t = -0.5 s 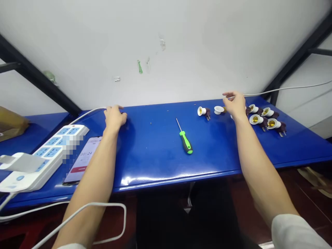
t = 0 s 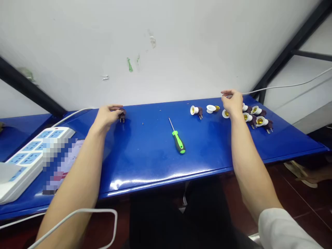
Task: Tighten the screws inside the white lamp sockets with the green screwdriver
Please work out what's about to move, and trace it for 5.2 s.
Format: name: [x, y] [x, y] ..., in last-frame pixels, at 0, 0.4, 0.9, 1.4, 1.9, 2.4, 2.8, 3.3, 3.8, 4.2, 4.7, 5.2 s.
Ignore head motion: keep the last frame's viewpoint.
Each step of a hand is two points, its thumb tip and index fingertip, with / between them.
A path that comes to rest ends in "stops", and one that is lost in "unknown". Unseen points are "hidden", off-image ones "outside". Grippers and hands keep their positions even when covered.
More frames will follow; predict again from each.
brown two-pin plug base: [122, 116] [155, 119] [162, 123] [163, 123] [167, 126] [167, 124] [165, 121] [164, 122] [163, 122] [162, 122] [164, 122] [166, 128]
white lamp socket shell: [211, 109] [211, 109] [208, 112] [197, 102] [170, 121] [172, 118] [172, 116] [170, 119] [168, 120] [167, 119] [168, 119] [168, 122]
left hand: [122, 112]/[124, 108] [157, 115]/[156, 110] [164, 125]/[165, 117] [165, 125]/[166, 116] [170, 127]/[172, 118] [170, 128]/[172, 118] [169, 126]/[170, 116] [170, 124]/[170, 115] [169, 125]/[172, 113] [170, 124]/[170, 115] [172, 128]/[172, 112] [171, 130]/[171, 117]
right hand: [223, 99]/[219, 94] [212, 107]/[210, 104] [210, 111]/[207, 107] [196, 100]/[197, 98] [168, 121]/[174, 118] [171, 116]/[169, 114] [170, 116]/[176, 116] [168, 121]/[176, 121] [166, 122]/[175, 124] [165, 121]/[175, 123] [165, 119]/[175, 121] [172, 116]/[174, 118]

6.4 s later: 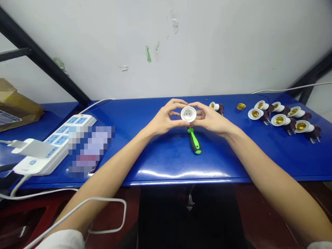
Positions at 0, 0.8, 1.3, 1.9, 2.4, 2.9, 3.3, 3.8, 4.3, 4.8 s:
brown two-pin plug base: [188, 124] [185, 128] [183, 124] [182, 125] [182, 125] [181, 123] [182, 125] [183, 127] stops
white lamp socket shell: [188, 114] [185, 119] [184, 116] [182, 117] [182, 117] [181, 116] [181, 117] [183, 119] stops
brass threaded insert: [241, 107] [241, 107] [241, 107] [240, 105] [236, 108] [211, 100] [186, 116] [183, 119] stops
left hand: [191, 126]/[190, 111] [187, 129]/[187, 117] [186, 126]/[185, 116] [185, 125]/[183, 116] [186, 125]/[184, 116] [184, 124]/[182, 115] [184, 126]/[183, 117] [186, 128]/[185, 117] [186, 128]/[184, 118] [187, 128]/[188, 116]
right hand: [188, 125]/[185, 109] [184, 128]/[182, 114] [203, 109]/[198, 101] [237, 107]/[235, 103] [237, 107]/[235, 107] [212, 99]/[212, 101] [186, 112]/[182, 115] [184, 115]/[180, 116] [184, 130]/[179, 115] [182, 127]/[180, 117]

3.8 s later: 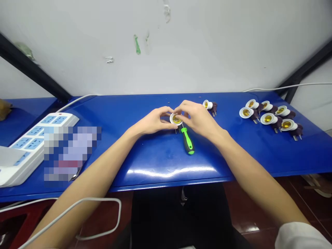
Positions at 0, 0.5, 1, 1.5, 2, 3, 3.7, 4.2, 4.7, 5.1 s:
left hand: [179, 129]/[178, 117] [179, 129]/[177, 118] [180, 129]/[181, 116] [179, 130]/[182, 116] [180, 132]/[181, 117] [178, 132]/[178, 125] [177, 131]/[176, 129] [177, 131]/[177, 126] [177, 131]/[178, 128] [176, 131]/[177, 129]
right hand: [177, 115]/[173, 116] [177, 131]/[172, 115] [175, 127]/[173, 117] [175, 128]/[174, 120] [175, 129]/[175, 122] [176, 130]/[176, 124] [173, 129]/[172, 122] stops

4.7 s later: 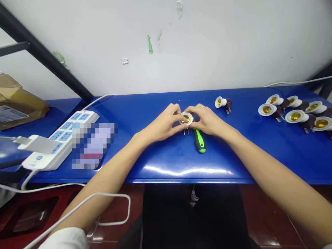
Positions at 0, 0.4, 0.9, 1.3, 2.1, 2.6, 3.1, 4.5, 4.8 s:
green and black screwdriver: [199, 138] [199, 138] [199, 138] [199, 138] [199, 138] [199, 138] [199, 138] [200, 136] [207, 133]
left hand: [188, 127]/[188, 125] [187, 127]/[187, 125] [186, 126]/[186, 122] [186, 127]/[185, 124] [186, 127]/[184, 123] [186, 127]/[184, 124] [186, 126]/[186, 118] [183, 118]/[183, 105] [167, 99]/[167, 99]
right hand: [184, 124]/[183, 119] [185, 124]/[183, 119] [183, 124]/[183, 119] [183, 124]/[183, 119] [184, 125]/[182, 119] [184, 125]/[182, 119] [184, 125]/[182, 119] [196, 135]/[204, 128] [201, 130]/[206, 127]

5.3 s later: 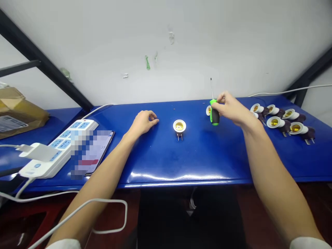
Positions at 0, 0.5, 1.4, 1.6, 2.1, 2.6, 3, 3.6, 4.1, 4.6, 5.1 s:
green and black screwdriver: [214, 109] [217, 102] [208, 107] [207, 107] [204, 109] [201, 109] [199, 113] [197, 114] stops
left hand: [158, 121]/[156, 120] [155, 121]/[157, 120] [155, 121]/[158, 122] [155, 118]/[159, 121] [162, 116]/[162, 117] [162, 110]/[159, 109] [164, 111]/[162, 109] [166, 112]/[163, 111] [166, 112]/[164, 111] [167, 113]/[164, 112] [167, 116]/[166, 112]
right hand: [210, 107]/[218, 101] [212, 100]/[221, 94] [200, 106]/[211, 100] [200, 106]/[210, 101] [198, 110]/[203, 104] [197, 108]/[194, 110] [195, 112]/[193, 115] [194, 115]/[192, 116] stops

